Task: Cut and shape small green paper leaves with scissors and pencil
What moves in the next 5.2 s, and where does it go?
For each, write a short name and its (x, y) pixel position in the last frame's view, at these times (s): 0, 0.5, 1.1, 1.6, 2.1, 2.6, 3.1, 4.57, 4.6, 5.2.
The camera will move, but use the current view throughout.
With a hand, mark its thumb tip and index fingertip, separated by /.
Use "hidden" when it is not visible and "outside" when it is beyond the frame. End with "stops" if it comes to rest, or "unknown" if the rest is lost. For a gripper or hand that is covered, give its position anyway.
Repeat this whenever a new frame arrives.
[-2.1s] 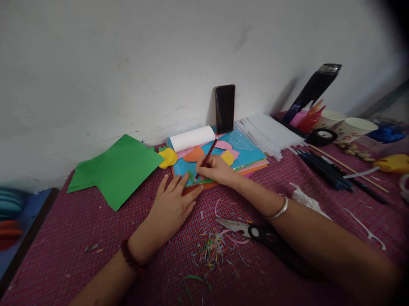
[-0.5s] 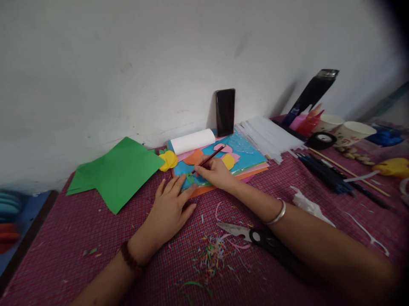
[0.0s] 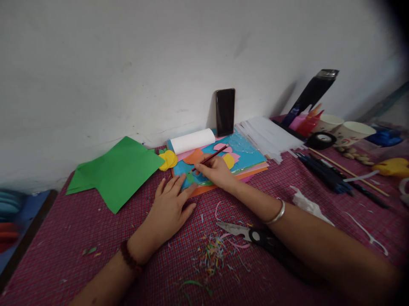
red pencil: (210, 158) (210, 158) (209, 159) (207, 160) (217, 152) (205, 168) stops
small green paper leaf: (190, 179) (190, 179) (189, 178) (189, 177) (178, 178) (164, 180) (194, 248) hidden hidden (103, 235)
left hand: (193, 202)/(198, 186) (193, 202)/(197, 185) (193, 201)/(196, 185) (192, 201)/(197, 185) (193, 201)/(197, 184) (166, 180)/(163, 177) outside/(189, 281) (108, 236)/(116, 229) (116, 237)/(125, 227) (175, 214)/(172, 211)
right hand: (194, 166)/(195, 169) (195, 167)/(196, 170) (194, 167)/(196, 170) (193, 170)/(195, 173) (202, 155)/(198, 157) (207, 155)/(196, 148) (212, 265)/(215, 271) (288, 224)/(285, 228) (288, 225)/(285, 228) (309, 215)/(310, 223)

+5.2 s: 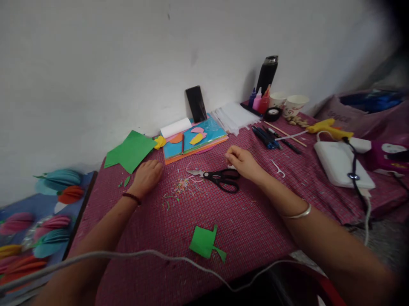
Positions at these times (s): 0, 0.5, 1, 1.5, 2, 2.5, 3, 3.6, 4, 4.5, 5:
small squarish green paper piece: (203, 241) (203, 241) (199, 256) (173, 207) (175, 212) (175, 210) (167, 211) (144, 197) (140, 197) (146, 198) (150, 198)
black-handled scissors: (215, 178) (215, 178) (215, 178) (215, 178) (215, 178) (211, 178) (214, 177) (195, 182) (193, 199) (192, 207) (196, 207)
left hand: (164, 170)/(163, 170) (159, 160)/(158, 156) (203, 252)/(207, 225) (173, 215)/(169, 213) (212, 268)/(211, 268) (169, 206)/(166, 203) (173, 216)/(166, 213) (141, 196)/(138, 200) (135, 196)/(135, 200) (140, 198)/(141, 200) (145, 199)/(144, 200)
right hand: (226, 156)/(229, 161) (224, 159)/(229, 163) (215, 170)/(217, 174) (215, 177)/(213, 178) (219, 189)/(214, 189) (216, 189)/(212, 189) (225, 183)/(219, 175) (194, 199)/(188, 179) (189, 213)/(180, 195) (188, 224)/(179, 204) (191, 221)/(181, 204)

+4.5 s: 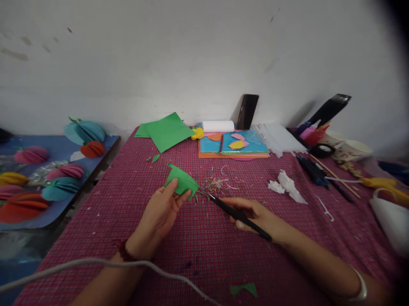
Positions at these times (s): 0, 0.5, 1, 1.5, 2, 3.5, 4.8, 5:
small squarish green paper piece: (183, 181) (186, 184) (187, 185) (191, 193) (191, 194) (200, 208) (210, 244) (210, 244)
black-handled scissors: (231, 212) (233, 212) (230, 212) (233, 216) (235, 218) (232, 218) (260, 179) (260, 179)
narrow green paper strip: hidden hidden hidden hidden hidden (200, 192) (209, 192) (214, 196)
left hand: (178, 180)/(180, 182) (181, 182)/(182, 183) (185, 182)/(187, 185) (196, 192)/(191, 196) (197, 193)/(193, 198) (208, 204)/(205, 213) (206, 203)/(202, 206) (212, 210)/(210, 212)
right hand: (234, 230)/(217, 202) (232, 227)/(218, 203) (231, 227)/(218, 204) (235, 233)/(218, 206) (234, 234)/(218, 208) (234, 236)/(218, 211) (213, 201)/(209, 202) (214, 192)/(213, 194)

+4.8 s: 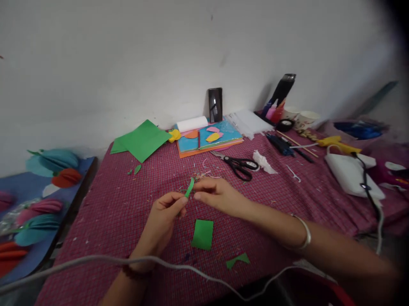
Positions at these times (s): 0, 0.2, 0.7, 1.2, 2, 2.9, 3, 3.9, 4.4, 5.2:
black-handled scissors: (235, 164) (235, 164) (235, 164) (235, 164) (235, 164) (231, 162) (230, 161) (215, 198) (227, 166) (230, 167)
narrow green paper strip: (190, 188) (195, 190) (198, 195) (193, 201) (193, 207) (168, 190) (168, 189) (185, 199) (173, 194) (183, 198)
left hand: (189, 198)/(187, 202) (196, 203)/(196, 205) (197, 209)/(201, 204) (195, 202)/(189, 190) (196, 203)/(193, 201) (163, 187)/(159, 189) (162, 187)/(159, 188) (180, 210)/(190, 211) (168, 188)/(165, 191) (185, 195)/(181, 198)
right hand: (194, 195)/(191, 197) (194, 187)/(193, 189) (195, 192)/(203, 199) (196, 202)/(204, 209) (197, 206)/(203, 213) (240, 170)/(235, 161) (237, 170)/(231, 158) (221, 214)/(206, 196) (232, 173)/(226, 165) (189, 201)/(190, 205)

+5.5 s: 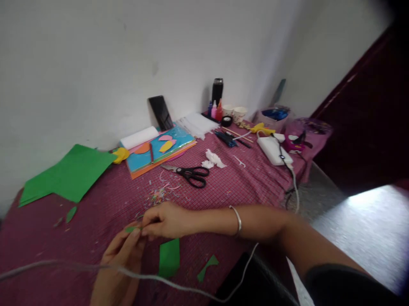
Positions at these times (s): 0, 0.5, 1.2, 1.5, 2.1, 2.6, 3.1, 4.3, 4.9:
narrow green paper strip: (131, 229) (120, 229) (140, 226) (140, 223) (152, 230) (155, 234) (148, 228) (153, 231) (154, 231)
white plastic floss pick: (240, 162) (242, 161) (187, 190) (150, 209) (162, 215) (164, 221) (156, 220) (159, 227) (160, 224)
left hand: (142, 232)/(139, 232) (134, 233)/(126, 226) (133, 228)/(133, 222) (137, 229)/(132, 225) (152, 230)/(151, 224) (160, 233)/(158, 234) (149, 227)/(150, 224) (156, 229)/(154, 230) (156, 229)/(154, 233)
right hand: (141, 236)/(146, 234) (232, 152)/(234, 157) (209, 160)/(214, 164) (153, 210)/(159, 210) (155, 222)/(161, 224) (156, 229)/(162, 231) (158, 221)/(159, 224) (161, 224)/(154, 232) (160, 225)/(156, 228)

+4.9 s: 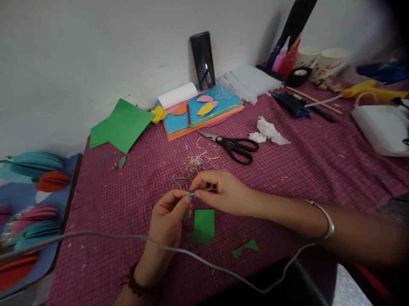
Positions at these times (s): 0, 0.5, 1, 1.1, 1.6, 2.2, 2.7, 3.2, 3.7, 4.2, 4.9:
narrow green paper strip: (190, 197) (193, 196) (195, 197) (196, 197) (195, 198) (196, 208) (196, 206) (196, 207) (192, 204) (195, 203) (198, 208)
left hand: (193, 196)/(190, 199) (196, 197)/(193, 201) (197, 200)/(192, 203) (197, 201)/(192, 202) (199, 199)/(196, 203) (198, 197)/(198, 201) (197, 196)/(197, 200) (196, 194)/(195, 199) (191, 193)/(191, 198) (191, 193)/(193, 198) (196, 195)/(195, 200)
right hand: (196, 193)/(192, 194) (197, 194)/(196, 198) (198, 196)/(198, 198) (198, 195)/(198, 198) (203, 195)/(198, 200) (199, 201)/(201, 201) (201, 194)/(199, 201) (198, 202)/(197, 200) (198, 196)/(192, 203) (198, 193)/(194, 190) (204, 195)/(199, 197)

